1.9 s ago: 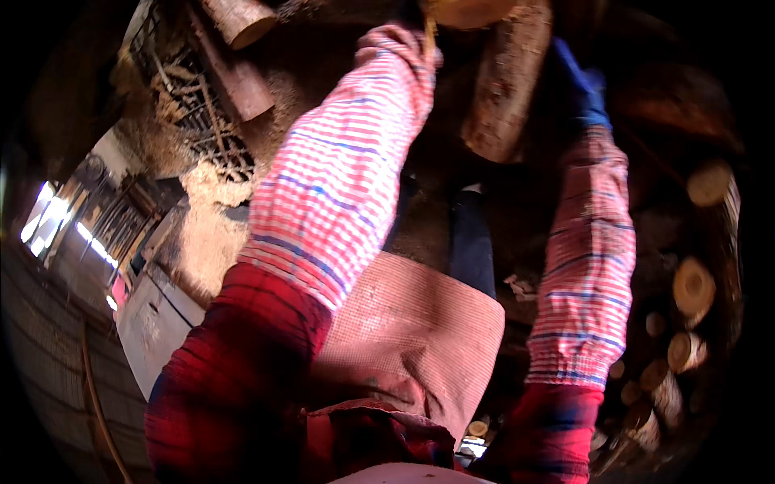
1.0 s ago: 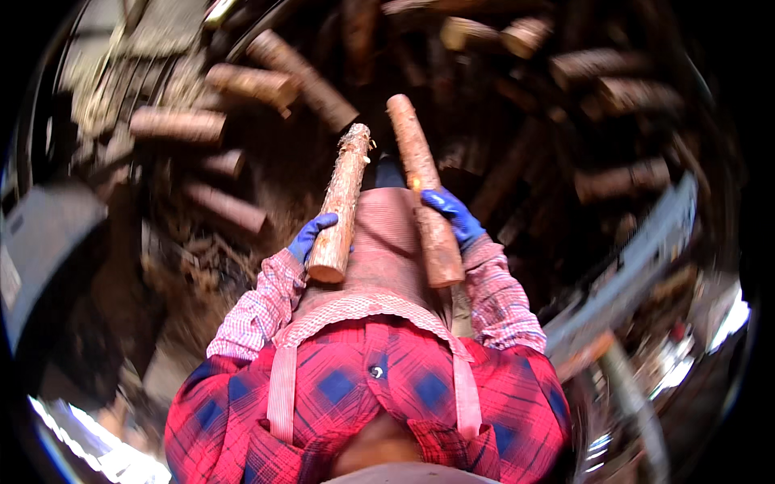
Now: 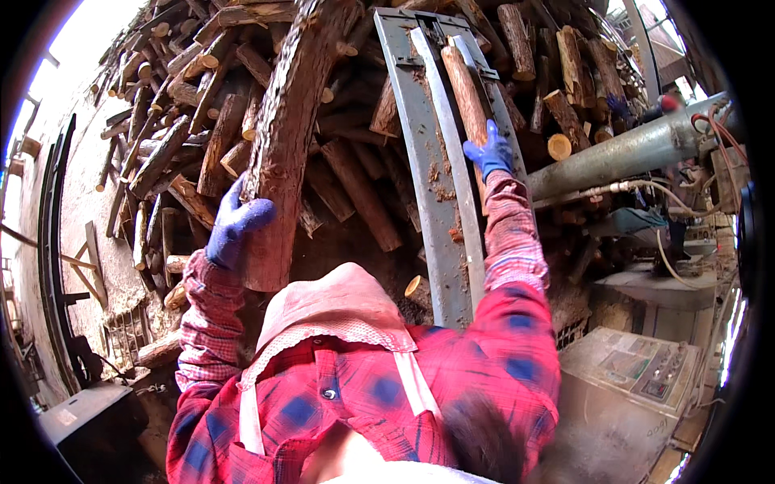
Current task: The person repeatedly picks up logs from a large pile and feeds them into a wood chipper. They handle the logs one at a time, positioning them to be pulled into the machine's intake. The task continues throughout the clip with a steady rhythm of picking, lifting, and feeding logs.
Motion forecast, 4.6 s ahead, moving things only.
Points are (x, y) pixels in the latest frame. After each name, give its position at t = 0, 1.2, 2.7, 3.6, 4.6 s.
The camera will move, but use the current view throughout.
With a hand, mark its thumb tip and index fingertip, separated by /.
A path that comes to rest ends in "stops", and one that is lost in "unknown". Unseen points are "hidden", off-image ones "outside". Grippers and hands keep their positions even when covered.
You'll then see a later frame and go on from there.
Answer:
slender reddish-brown log: (470, 109) (505, 222) hidden hidden hidden
rough flaky-barked log: (288, 133) (455, 191) (461, 91) (495, 257) (495, 257)
left hand: (264, 204)/(275, 168) (425, 167)/(433, 174) (265, 354)/(272, 360) (247, 261)/(250, 264) (251, 217)/(247, 210)
right hand: (472, 143)/(498, 119) (480, 198)/(444, 178) (470, 129)/(497, 106) (320, 231)/(334, 224) (329, 246)/(336, 243)

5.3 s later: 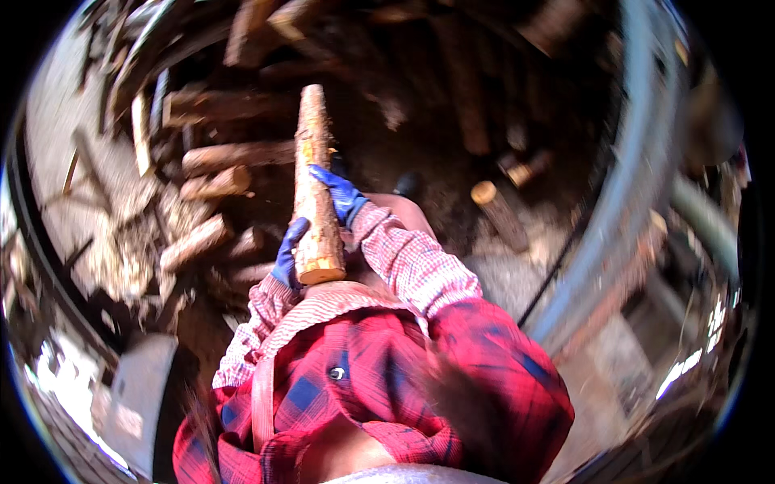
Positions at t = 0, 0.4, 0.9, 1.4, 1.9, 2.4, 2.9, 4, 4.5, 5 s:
brown log with orange patches: (315, 181) (580, 267) (702, 210) (665, 226) (612, 359) (612, 359) (612, 359) (612, 359) (612, 359) hidden
log with stripped yellow end: (530, 167) (530, 167) (530, 167) (530, 167) (530, 167) (535, 161) (529, 169) (607, 176) (673, 167) (621, 294)
left hand: (303, 219)/(330, 218) (479, 259)/(482, 225) (490, 246)/(484, 213) (412, 212)/(403, 197) (389, 186)/(387, 182) (307, 198)/(303, 193) (302, 213)/(296, 208) (619, 143)/(610, 108) (559, 166)/(539, 122) (349, 191)/(346, 185)
right hand: (314, 165)/(300, 175) (558, 211)/(554, 159) (675, 187)/(703, 177) (624, 211)/(659, 214) (557, 219)/(588, 206) (502, 175)/(520, 182) (516, 172)/(512, 174) (541, 242)/(578, 197) (638, 205)/(671, 200) (443, 195)/(453, 179)

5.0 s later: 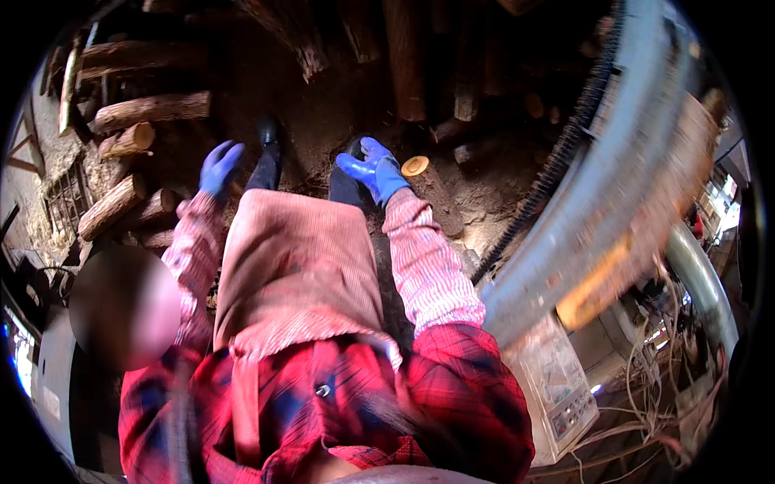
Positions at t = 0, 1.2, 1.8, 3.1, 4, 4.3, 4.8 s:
brown log with orange scar: (451, 128) (381, 170) (453, 2) hidden (575, 315) stops
pale knotty log: (469, 152) (469, 152) hidden (463, 134) (386, 125) (296, 176) (164, 190)
left hand: (235, 153)/(237, 146) (174, 178)/(171, 174) outside (182, 237)/(178, 235) (159, 187)/(158, 185) (132, 175)/(131, 168) (147, 83)/(178, 77)
right hand: (349, 159)/(368, 141) (402, 185)/(373, 177) (439, 272)/(518, 126) (448, 145)/(459, 154) (410, 151)/(387, 137) (351, 188)/(314, 178) (266, 231)/(283, 171)

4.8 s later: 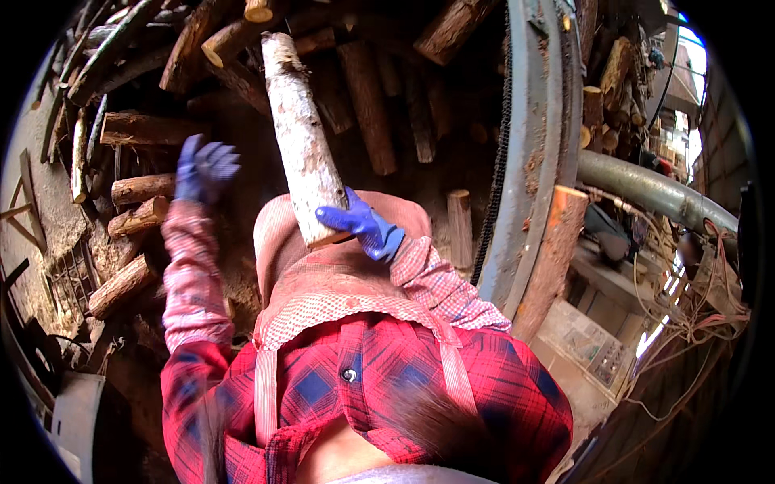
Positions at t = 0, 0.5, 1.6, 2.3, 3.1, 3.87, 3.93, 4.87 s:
pale knotty log: (303, 139) (471, 117) (560, 169) (558, 213) (560, 248) (563, 217) stops
orange-brown log: (259, 7) (259, 7) (259, 7) (259, 7) (259, 7) (259, 7) (259, 7) outside
left hand: (193, 139)/(211, 141) (480, 57)/(493, 65) (243, 144)/(239, 154) (525, 204)/(518, 190) (435, 168)/(424, 151) (272, 66)/(250, 70) (262, 47)/(237, 49) outside/(242, 6)
right hand: (321, 212)/(318, 188) (478, 194)/(473, 160) (554, 184)/(572, 179) (531, 228)/(559, 212) (529, 268)/(556, 254) (366, 148)/(377, 126) (352, 142)/(364, 124) (281, 79)/(276, 75)

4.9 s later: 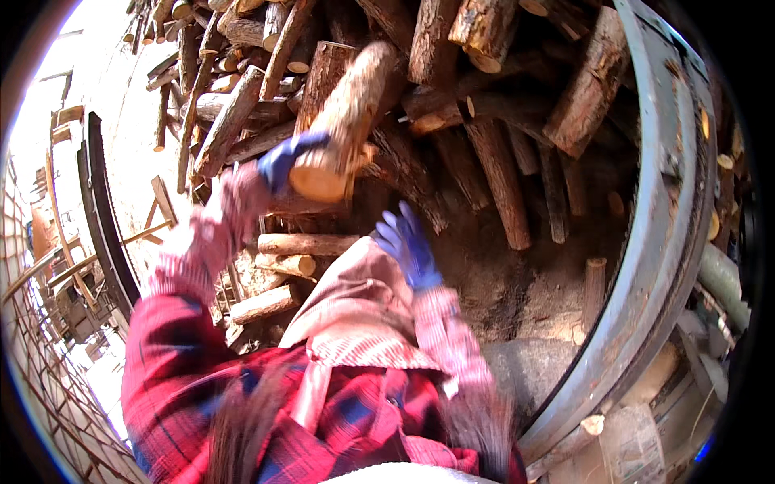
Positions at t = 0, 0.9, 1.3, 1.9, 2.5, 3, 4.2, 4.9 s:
orange-brown log: (345, 121) (626, 390) (597, 434) (597, 434) (597, 434) (597, 434) (597, 434) hidden
smooth grey-brown log: hidden hidden hidden hidden hidden outside (616, 465) (562, 475)
left hand: (335, 144)/(351, 146) (508, 402)/(530, 374) (469, 344)/(466, 292) (466, 125)/(461, 130) (520, 19)/(525, 33) outside/(533, 3) (518, 373)/(522, 359) (453, 294)/(453, 277)
right hand: (408, 230)/(404, 211) (596, 409)/(631, 406) (583, 409)/(621, 414) (609, 219)/(647, 215) (613, 227)/(646, 220) (606, 248)/(649, 243) (609, 427)/(644, 423) (483, 328)/(513, 299)

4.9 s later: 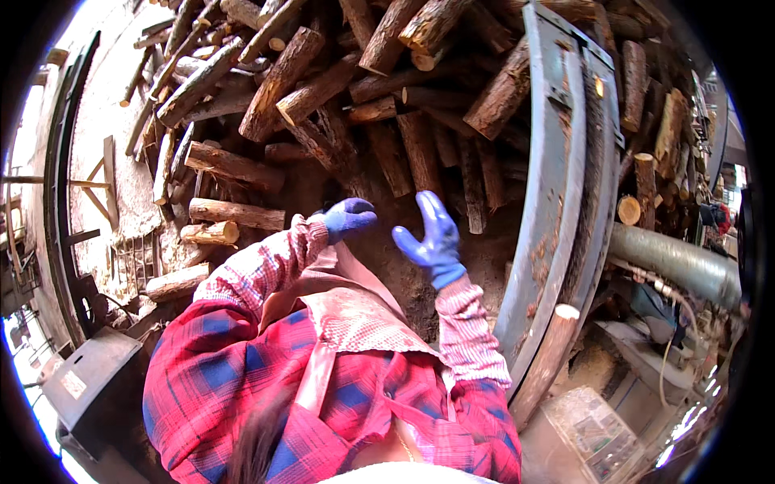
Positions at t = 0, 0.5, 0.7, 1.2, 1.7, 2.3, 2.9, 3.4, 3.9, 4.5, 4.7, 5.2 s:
slender dark-barked log: (436, 97) (436, 97) (427, 100) (388, 157) (599, 325) (568, 303) (568, 303) (568, 303) (568, 303) hidden hidden hidden
slender tan log: hidden hidden hidden (432, 108) (432, 108) (432, 108) (433, 110) (393, 134) (501, 237) (587, 247) (565, 257) hidden
left hand: (371, 216)/(371, 208) (272, 195)/(268, 198) (265, 203)/(257, 206) (370, 140)/(379, 144) (570, 280)/(572, 262) (338, 179)/(338, 180) (243, 247)/(244, 250) (273, 187)/(277, 189) (510, 215)/(514, 199) (304, 212)/(294, 208) (299, 203)/(297, 203) (254, 267)/(247, 273)
right hand: (400, 229)/(427, 195) (412, 100)/(408, 103) (428, 93)/(420, 93) (381, 236)/(393, 217) (567, 330)/(604, 319) (475, 224)/(515, 198) (438, 123)/(446, 103) (399, 139)/(391, 148) (474, 265)/(506, 242) (555, 280)/(591, 273) (409, 164)/(436, 140) (382, 88)/(389, 93)

